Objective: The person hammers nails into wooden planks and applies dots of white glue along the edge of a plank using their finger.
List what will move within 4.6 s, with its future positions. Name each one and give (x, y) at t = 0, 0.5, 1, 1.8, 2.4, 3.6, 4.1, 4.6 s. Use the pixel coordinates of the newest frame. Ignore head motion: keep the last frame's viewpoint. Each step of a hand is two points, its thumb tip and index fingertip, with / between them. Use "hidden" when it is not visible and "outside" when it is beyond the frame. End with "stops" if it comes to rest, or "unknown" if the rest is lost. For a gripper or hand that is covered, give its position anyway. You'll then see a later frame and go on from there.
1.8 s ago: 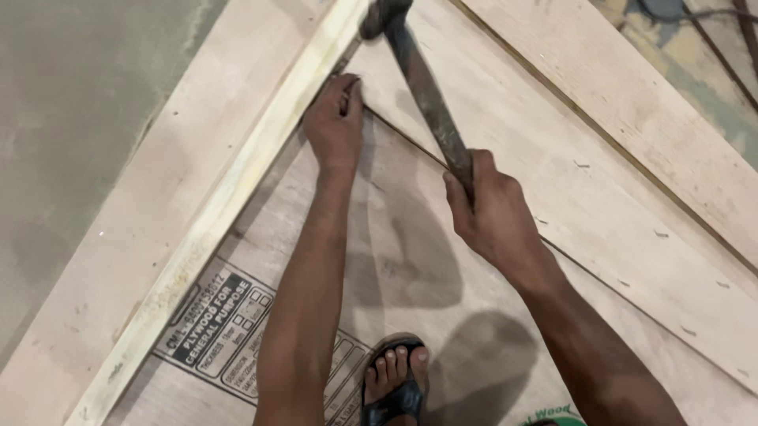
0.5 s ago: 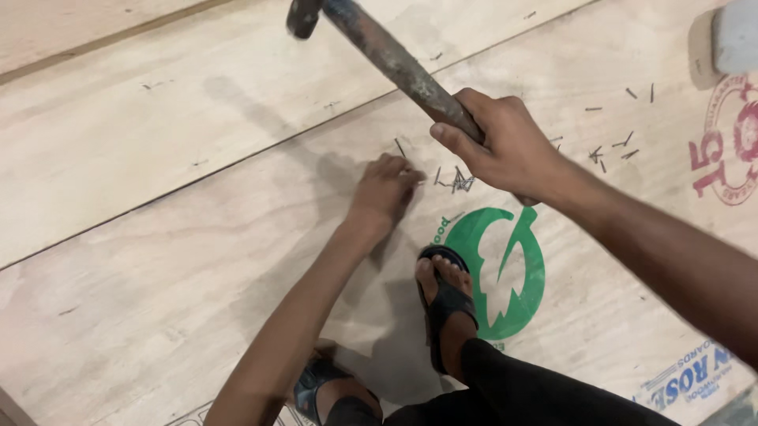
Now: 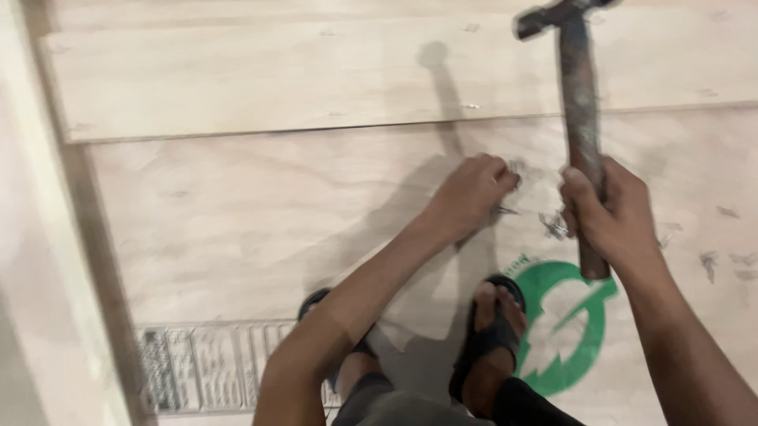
ball-peen hammer: (582, 128) (401, 142) (316, 141) (285, 133) (273, 145) (412, 247) (416, 257) (416, 257)
steel nail: (370, 174) (196, 127) (201, 119) (207, 123) (212, 122) stops
left hand: (496, 198)/(507, 187) (194, 129)/(189, 129) (200, 122)/(194, 120) (210, 125)/(199, 123) (210, 129)/(200, 126) (225, 130)/(214, 112) (379, 144)/(380, 121) (453, 203)/(458, 191)
right hand: (568, 171)/(568, 184) (402, 180)/(409, 188) (328, 183)/(341, 190) (313, 184)/(324, 163) (306, 188)/(318, 171) (454, 256)/(458, 251) (568, 210)/(572, 209) (545, 198)/(546, 196)

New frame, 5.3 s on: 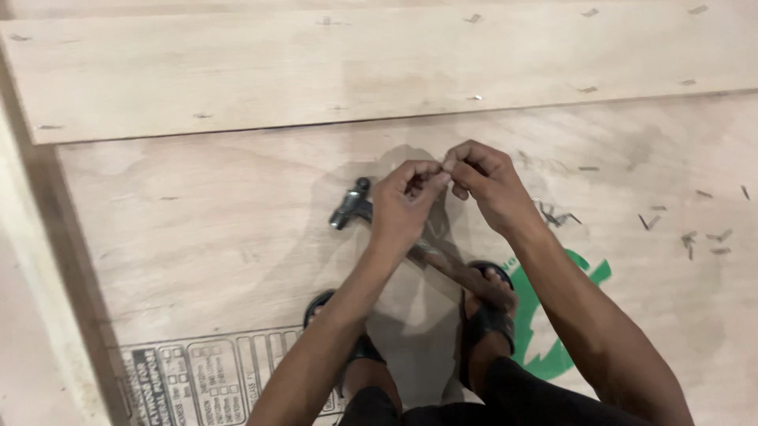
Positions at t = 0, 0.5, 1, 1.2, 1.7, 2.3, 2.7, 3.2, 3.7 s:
ball-peen hammer: (420, 251) (422, 243) (415, 237) (380, 187) (303, 54) (291, 91) (288, 89) (279, 85) (292, 74)
steel nail: (444, 169) (162, 40) (178, 18) (175, 17) (176, 19) (183, 23) (179, 18) (180, 22) (181, 26)
left hand: (447, 177)/(442, 169) (166, 48)/(159, 38) (180, 24)/(174, 16) (177, 24)/(170, 18) (184, 29)/(173, 24) (186, 29)/(176, 23) (188, 31)/(181, 23) (137, 49)/outside (131, 50)/outside
right hand: (449, 165)/(446, 170) (425, 265)/(435, 251) (413, 253)/(413, 260) (370, 207)/(373, 205) (299, 117)/(316, 106) (297, 135)/(309, 133) (289, 132)/(304, 125) (280, 129)/(292, 123) (289, 116)/(300, 105)

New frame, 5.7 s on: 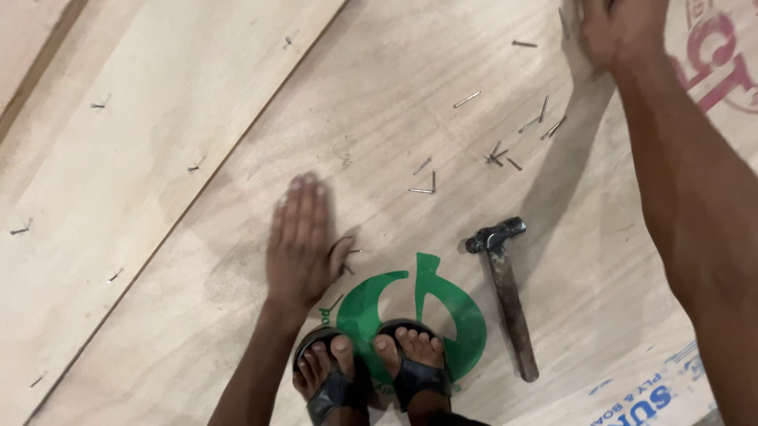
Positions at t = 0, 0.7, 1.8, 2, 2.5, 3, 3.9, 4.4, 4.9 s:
bunch of loose nails: (495, 155) (495, 155) (495, 155) (416, 154) (424, 161) (442, 169) (416, 187) (447, 180) (447, 180)
left hand: (354, 232)/(315, 184) (372, 227)/(347, 178) (389, 301)/(368, 227) (399, 297)/(374, 224) (399, 291)/(374, 226) (445, 196)/(411, 130) (395, 202)/(390, 155) (420, 211)/(422, 159) (407, 199)/(405, 150)
right hand: (579, 7)/(584, 8) (554, 51)/(567, 32) (461, 240)/(472, 219) (425, 206)/(433, 194) (445, 229)/(450, 223) (491, 188)/(532, 137) (407, 187)/(460, 133) (511, 105)/(529, 80) unknown

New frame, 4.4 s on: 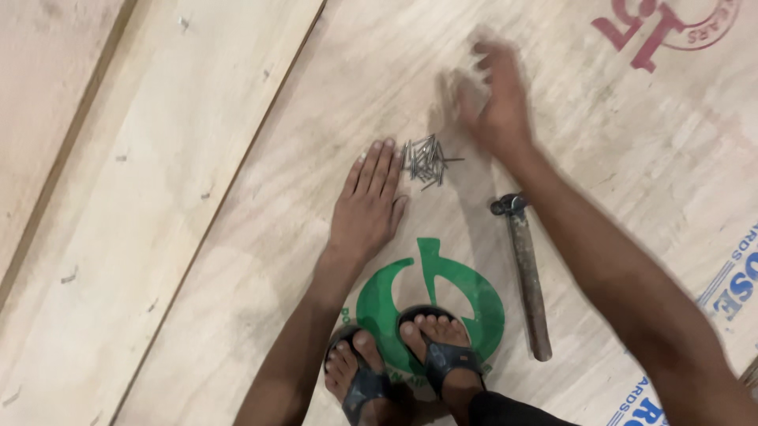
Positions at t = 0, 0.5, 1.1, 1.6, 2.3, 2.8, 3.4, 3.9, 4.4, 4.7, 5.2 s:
bunch of loose nails: (426, 161) (426, 161) (426, 161) (432, 157) (453, 169) (447, 177) (447, 177) (445, 177) (437, 173) (451, 164) (450, 175)
left hand: (406, 193)/(397, 145) (392, 184)/(381, 142) (398, 195)/(384, 156) (385, 196)/(366, 153) (381, 196)/(368, 155) (383, 195)/(372, 155) (408, 158)/(416, 132) (430, 186)/(436, 170) (420, 189)/(429, 169) (422, 178)/(423, 171) (416, 187)/(399, 173)

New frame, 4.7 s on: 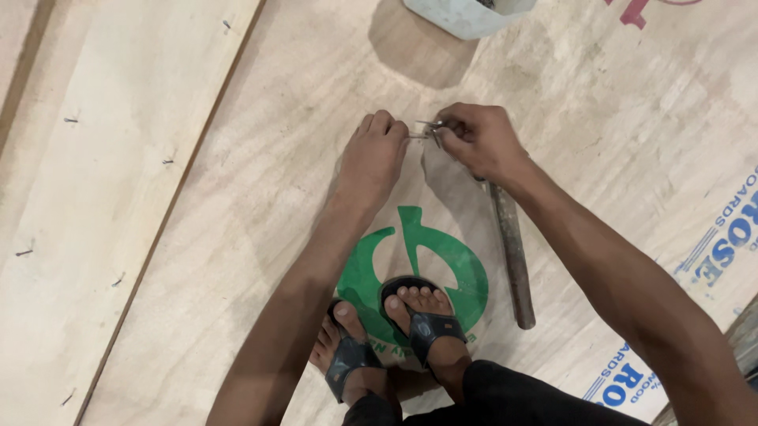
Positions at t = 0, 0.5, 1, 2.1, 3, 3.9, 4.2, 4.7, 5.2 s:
white plastic tub of nails: (468, 12) (468, 12) (468, 12) (468, 12) outside hidden hidden outside outside
left hand: (403, 143)/(404, 136) (398, 154)/(379, 138) (405, 138)/(402, 124) (408, 137)/(409, 123) outside outside outside outside outside
right hand: (441, 134)/(437, 121) (517, 3)/(530, 16) (448, 143)/(458, 138) (428, 139)/(438, 131) (550, 7)/outside unknown

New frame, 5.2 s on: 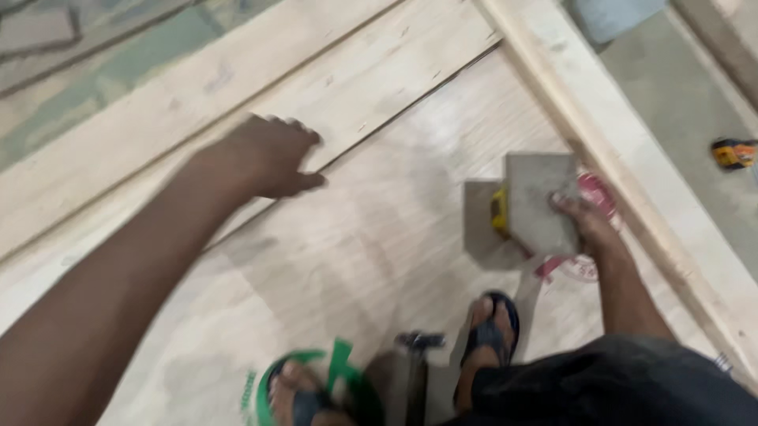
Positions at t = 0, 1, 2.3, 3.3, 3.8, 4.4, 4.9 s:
long plywood plank with nails: (320, 118) (243, 190) (279, 232) (294, 232) stops
yellow glue tub: (502, 211) hidden (491, 207) (491, 207) (460, 224) (441, 222) (435, 177)
small grey board: (542, 201) (510, 192) (510, 192) (510, 192) (498, 205) (472, 199) (515, 204)
left hand: (316, 187)/(310, 150) (173, 255)/(106, 206) (213, 328)/(185, 277) (214, 328)/(171, 264) (409, 240)/(403, 221) (433, 226)/(438, 222) (418, 199)/(412, 184)
right hand: (557, 198)/(556, 192) (335, 160)/(278, 93) (363, 201)/(325, 170) (383, 216)/(377, 151) (497, 201)/(513, 165) (457, 230)/(491, 168) (488, 225)/(513, 175)

